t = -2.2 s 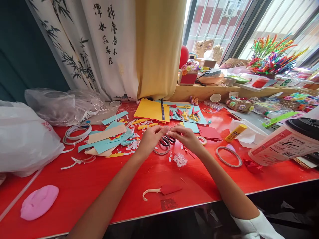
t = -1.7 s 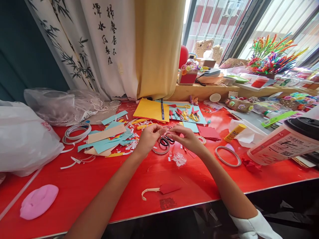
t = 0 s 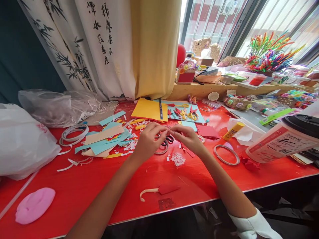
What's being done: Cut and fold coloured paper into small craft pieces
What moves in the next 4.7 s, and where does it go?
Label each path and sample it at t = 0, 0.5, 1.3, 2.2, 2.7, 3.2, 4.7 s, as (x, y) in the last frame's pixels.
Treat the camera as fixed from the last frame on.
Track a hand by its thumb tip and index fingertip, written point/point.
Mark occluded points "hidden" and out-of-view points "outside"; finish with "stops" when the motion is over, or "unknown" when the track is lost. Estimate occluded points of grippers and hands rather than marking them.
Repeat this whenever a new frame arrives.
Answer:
red paper umbrella with pink handle: (169, 131) (169, 131) (169, 131) (170, 133) (170, 133) (173, 136) (170, 131)

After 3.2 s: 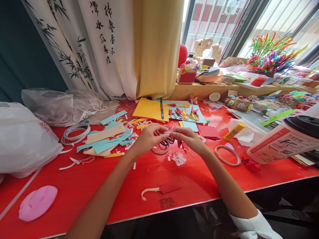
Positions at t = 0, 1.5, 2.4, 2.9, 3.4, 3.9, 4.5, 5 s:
red paper umbrella with pink handle: (174, 136) (172, 131) (171, 130) (172, 131) (172, 133) stops
left hand: (169, 134)/(170, 133) (169, 132)/(171, 130) (167, 130)/(171, 129) (168, 130)/(170, 127) (170, 131)/(168, 129) (171, 133)/(169, 129) (170, 132)/(170, 129) (165, 127)/(166, 126)
right hand: (172, 133)/(173, 140) (172, 133)/(169, 134) (173, 134)/(169, 134) (172, 133)/(168, 134) (172, 134)/(171, 139) (172, 134)/(171, 139) (170, 135)/(168, 138) (172, 134)/(168, 136)

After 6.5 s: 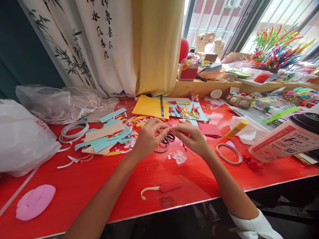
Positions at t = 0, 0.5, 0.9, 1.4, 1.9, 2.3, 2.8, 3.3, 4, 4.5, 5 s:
red paper umbrella with pink handle: (171, 129) (172, 129) (174, 128) (174, 122) (168, 120) (160, 123) (176, 123) (185, 121) (179, 115) (177, 115) (173, 115)
left hand: (168, 129)/(171, 130) (167, 129)/(170, 130) (160, 124)/(161, 126) (153, 129)/(156, 127) (160, 128)/(163, 123) (153, 116)/(153, 117) (160, 120)/(164, 121) (164, 122)/(161, 120) (171, 130)/(170, 126) (171, 132)/(170, 130) (172, 135)/(170, 133)
right hand: (173, 131)/(169, 135) (173, 132)/(169, 135) (175, 129)/(172, 132) (177, 125)/(167, 125) (171, 128)/(165, 117) (168, 130)/(162, 131) (174, 124)/(172, 127) (177, 124)/(176, 125) (177, 121)/(171, 120) (175, 123)/(167, 122) (173, 124)/(168, 130)

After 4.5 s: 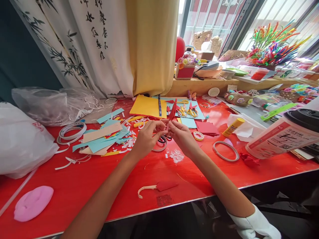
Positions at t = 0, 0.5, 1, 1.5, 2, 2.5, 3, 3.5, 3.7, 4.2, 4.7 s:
red paper umbrella with pink handle: (171, 114) (168, 114) (167, 114) (168, 115) (168, 117) (168, 117) (162, 117) (159, 114) (155, 117) (149, 123) (152, 123)
left hand: (166, 131)/(165, 129) (167, 134)/(165, 132) (166, 133)/(165, 131) (166, 133)/(167, 131) (166, 134)/(169, 132) (160, 127)/(163, 126) (162, 130)/(164, 132) (159, 129)/(162, 130) (157, 123)/(159, 128) (154, 119)/(154, 128) (158, 124)/(158, 126)
right hand: (170, 123)/(162, 121) (168, 124)/(164, 129) (167, 125)/(168, 134) (168, 132)/(163, 134) (167, 132)/(161, 134) (167, 132)/(164, 128) (166, 131)/(168, 131) (164, 130)/(164, 129) (166, 128)/(163, 128) (160, 133)/(159, 135) (164, 128)/(159, 138)

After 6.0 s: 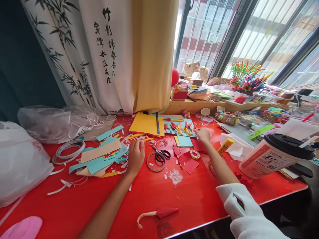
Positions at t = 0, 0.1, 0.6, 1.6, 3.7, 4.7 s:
large light blue paper sheet: (176, 125) (176, 125) (176, 125) (176, 125) hidden (172, 121)
yellow paper sheets: (147, 124) (147, 124) (147, 124) (147, 122) (119, 127) (119, 127)
bunch of small colourful paper umbrellas: (179, 127) (179, 127) (179, 127) (184, 126) (189, 123) (186, 122)
left hand: (143, 143)/(145, 146) (143, 142)/(145, 145) (142, 142)/(144, 145) (152, 129)/(156, 127) unknown
right hand: (194, 129)/(196, 133) (193, 129)/(195, 133) (196, 130)/(198, 130) (170, 128)/(167, 127) (173, 129)/(171, 127) (179, 125)/(177, 123)

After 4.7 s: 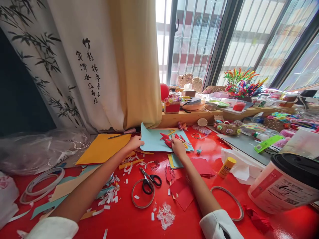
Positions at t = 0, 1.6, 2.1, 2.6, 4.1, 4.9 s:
large light blue paper sheet: (160, 140) (152, 140) (151, 141) (133, 137) (130, 197) (119, 213)
bunch of small colourful paper umbrellas: (175, 141) (208, 144) stops
left hand: (145, 145)/(145, 143) (129, 144)/(132, 140) (126, 143)/(128, 140) (115, 128)/(117, 124) (117, 175)/(120, 161) (106, 173)/(112, 162)
right hand: (172, 141)/(171, 139) (162, 140)/(153, 135) (190, 133)/(187, 134) (175, 129)/(175, 132) (147, 169)/(144, 168) (150, 167)/(148, 171)

